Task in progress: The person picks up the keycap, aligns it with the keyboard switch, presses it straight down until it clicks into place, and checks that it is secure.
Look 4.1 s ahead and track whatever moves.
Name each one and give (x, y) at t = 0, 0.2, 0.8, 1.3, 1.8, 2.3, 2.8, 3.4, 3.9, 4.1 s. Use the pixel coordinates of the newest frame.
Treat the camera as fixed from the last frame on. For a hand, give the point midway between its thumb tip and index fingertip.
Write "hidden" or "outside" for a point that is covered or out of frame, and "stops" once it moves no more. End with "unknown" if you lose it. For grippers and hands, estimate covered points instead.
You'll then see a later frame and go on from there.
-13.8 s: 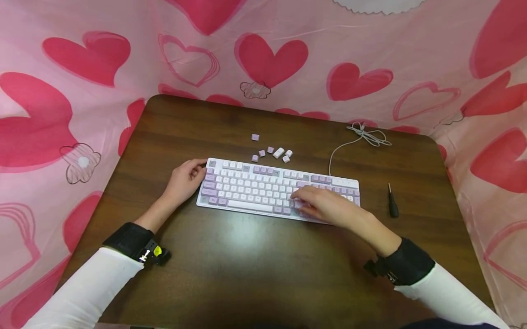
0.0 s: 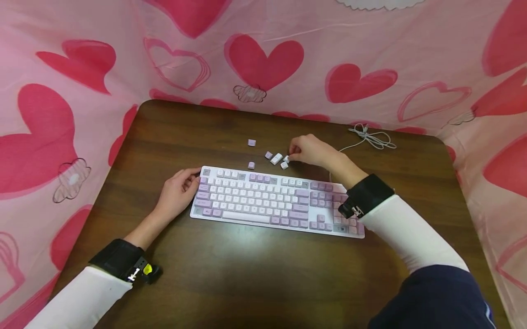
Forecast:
small white keycap: (287, 159) (286, 158) (299, 167) (305, 181) stops
right hand: (290, 158) (288, 159) (301, 169) (308, 184) (307, 185) (307, 188) (307, 186) (311, 186) (320, 178) (304, 166)

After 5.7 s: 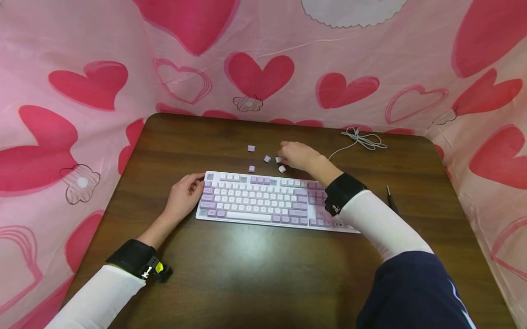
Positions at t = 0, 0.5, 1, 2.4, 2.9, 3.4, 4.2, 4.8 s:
long white keycap: (280, 159) (298, 164) (321, 180) (338, 221) (338, 222) (338, 222) hidden hidden
right hand: (282, 162) (300, 166) (324, 183) (343, 228) (341, 225) (342, 226) (341, 223) (338, 222)

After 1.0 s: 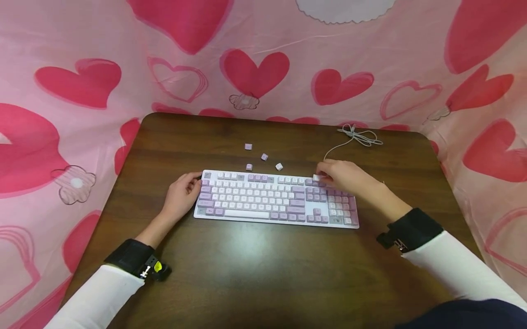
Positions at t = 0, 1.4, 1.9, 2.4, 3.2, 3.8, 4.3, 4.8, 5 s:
long white keycap: (318, 177) (336, 218) (336, 218) (336, 218) hidden hidden (337, 219) stops
right hand: (321, 179) (341, 224) (338, 221) (339, 222) (339, 219) (336, 218) (349, 191) (348, 182) (350, 182)

